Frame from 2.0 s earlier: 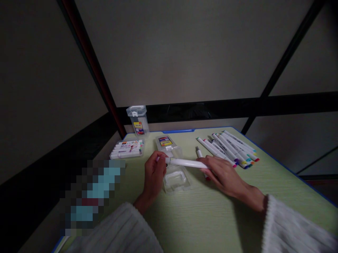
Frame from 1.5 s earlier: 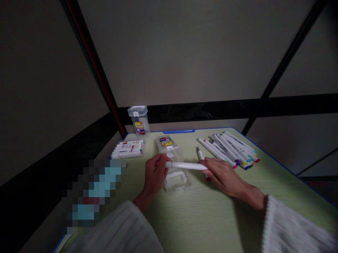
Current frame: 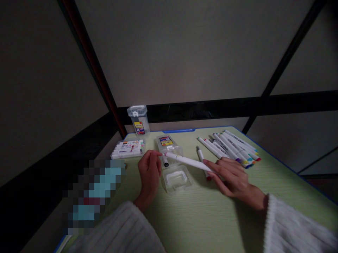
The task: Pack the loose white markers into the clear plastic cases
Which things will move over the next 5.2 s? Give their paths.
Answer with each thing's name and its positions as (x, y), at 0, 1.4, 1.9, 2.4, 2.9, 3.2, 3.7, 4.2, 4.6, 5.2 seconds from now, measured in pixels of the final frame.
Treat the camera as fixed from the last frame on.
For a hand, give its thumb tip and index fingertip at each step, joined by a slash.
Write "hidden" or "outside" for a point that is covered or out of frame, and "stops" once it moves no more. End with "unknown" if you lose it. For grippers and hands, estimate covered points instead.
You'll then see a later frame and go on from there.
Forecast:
white marker with pink cap: (189, 162) (185, 164) (185, 166) (181, 164) (175, 158) (171, 153) hidden hidden hidden hidden
white marker with red cap: (203, 161) (203, 161) (203, 161) (203, 161) (203, 161) (203, 161) (203, 161) (202, 159) (199, 157) (193, 156)
right hand: (211, 173)/(202, 161) (197, 174)/(191, 167) (196, 176)/(191, 173) (196, 177)/(189, 176) (200, 176)/(191, 178) (199, 167)/(194, 169) (203, 164)/(201, 163) (203, 166)/(207, 168) (202, 166)/(207, 171) (198, 169)/(207, 178)

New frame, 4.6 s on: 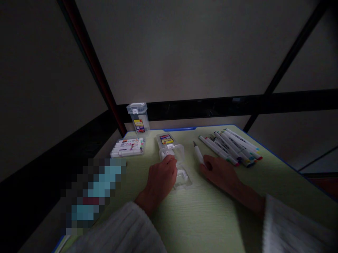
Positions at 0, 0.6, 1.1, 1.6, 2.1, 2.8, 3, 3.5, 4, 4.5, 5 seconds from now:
white marker with red cap: (200, 156) (195, 155) (191, 165) (196, 175) (193, 173) (188, 167) (188, 167) (186, 165) (183, 165) (179, 161) (174, 157)
left hand: (173, 165)/(176, 164) (179, 169)/(185, 163) (180, 170)/(186, 154) (182, 172)/(187, 163) (181, 171)/(186, 159) (180, 169)/(183, 162) (183, 172)/(188, 166) (193, 179)/(191, 170) (192, 176)/(186, 170) (184, 173)/(180, 165) (176, 166)/(173, 160)
right hand: (203, 164)/(207, 170) (199, 167)/(208, 177) (199, 174)/(206, 179) (202, 181)/(203, 182) (201, 181)/(196, 178) (197, 177)/(189, 169) (196, 176)/(191, 170) (197, 176)/(192, 171) (196, 178)/(185, 170) (194, 176)/(182, 167) (194, 176)/(184, 169)

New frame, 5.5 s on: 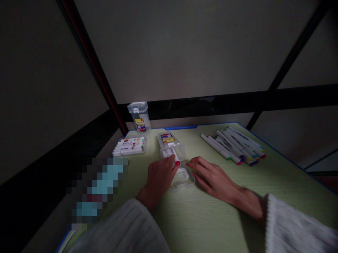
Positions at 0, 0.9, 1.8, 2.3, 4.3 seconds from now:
white marker with green cap: (215, 147) (215, 147) (215, 147) (212, 144) (204, 150)
white marker with magenta cap: (225, 150) (225, 150) (225, 150) (215, 142) (213, 153)
left hand: (176, 164)/(173, 160) (179, 166)/(183, 153) (176, 162)/(181, 154) (189, 182)/(184, 183) (189, 183)/(185, 183)
right hand: (194, 174)/(186, 168) (195, 174)/(186, 169) (201, 166)/(194, 163) (220, 152)/(214, 148) (218, 149)/(214, 144)

